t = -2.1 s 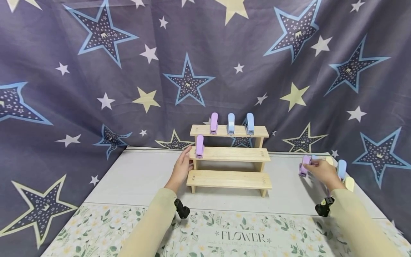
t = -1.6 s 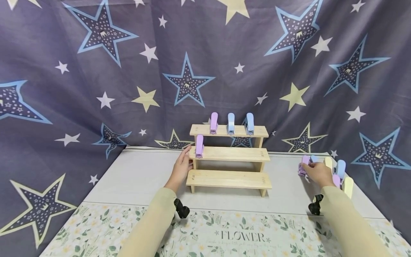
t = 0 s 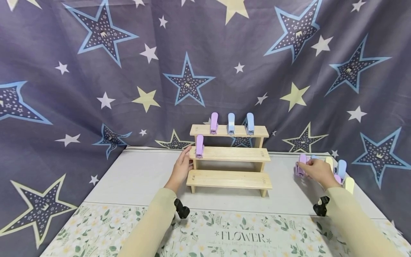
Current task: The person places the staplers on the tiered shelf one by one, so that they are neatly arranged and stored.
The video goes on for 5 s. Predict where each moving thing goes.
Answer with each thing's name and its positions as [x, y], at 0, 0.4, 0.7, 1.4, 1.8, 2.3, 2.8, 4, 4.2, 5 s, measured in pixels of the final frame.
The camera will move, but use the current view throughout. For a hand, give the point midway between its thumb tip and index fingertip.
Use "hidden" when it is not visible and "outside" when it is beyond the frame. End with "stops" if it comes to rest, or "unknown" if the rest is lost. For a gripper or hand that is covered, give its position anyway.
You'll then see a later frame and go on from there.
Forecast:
purple stapler: [301, 164] [299, 159] [293, 156] [249, 153] [232, 148] [224, 147] stops
right hand: [296, 167] [294, 160] [290, 157] [248, 153] [230, 150] [220, 148] [218, 148] [228, 148] [236, 150] [285, 159]

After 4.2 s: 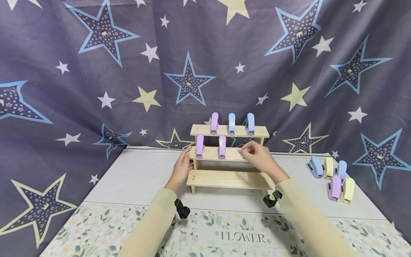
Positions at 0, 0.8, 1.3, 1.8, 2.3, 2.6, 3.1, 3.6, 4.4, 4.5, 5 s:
yellow stapler: [347, 190] [347, 190] [347, 190] [347, 191] [348, 191] [349, 190] [354, 180] [330, 166] [269, 149] [264, 148] [249, 146]
right hand: [237, 150] [285, 159] [328, 171] [347, 184] unknown

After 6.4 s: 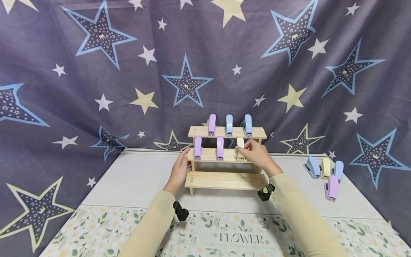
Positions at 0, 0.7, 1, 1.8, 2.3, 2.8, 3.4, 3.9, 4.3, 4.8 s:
purple stapler: [332, 188] [332, 188] [332, 188] [332, 188] [332, 187] [332, 187] [332, 187] [326, 182] [310, 169] [285, 157]
right hand: [236, 149] [244, 149] [260, 151] [319, 171] [331, 182] [327, 189] [327, 189] [322, 183] [306, 172] [281, 160]

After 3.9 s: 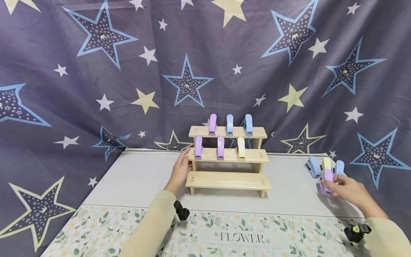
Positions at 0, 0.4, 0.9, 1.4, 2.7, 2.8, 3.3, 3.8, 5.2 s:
purple stapler: [327, 181] [311, 169] [285, 157] [264, 151] [258, 148] stops
right hand: [323, 183] [306, 171] [282, 159] [262, 153] [253, 149] [253, 149] [260, 147] [285, 151] [311, 164]

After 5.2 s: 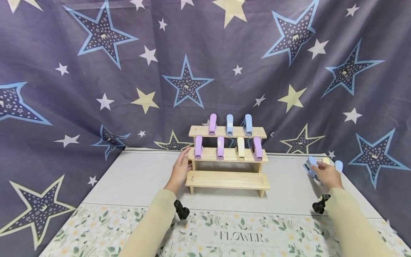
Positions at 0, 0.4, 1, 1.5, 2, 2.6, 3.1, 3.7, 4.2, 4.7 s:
blue stapler: [311, 166] [312, 167] [310, 170] [308, 172] [302, 173] [292, 172] [271, 175] [238, 175] [217, 174] [209, 172]
right hand: [310, 164] [310, 166] [306, 171] [304, 173] [299, 172] [289, 172] [268, 174] [236, 175] [214, 173] [207, 173]

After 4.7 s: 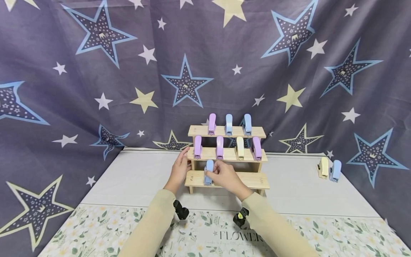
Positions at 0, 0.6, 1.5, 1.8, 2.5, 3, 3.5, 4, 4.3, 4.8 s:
right hand: [206, 172] [204, 172] [206, 172] [215, 176] [262, 175] [299, 172] [321, 169] [323, 167] [321, 168] [319, 169]

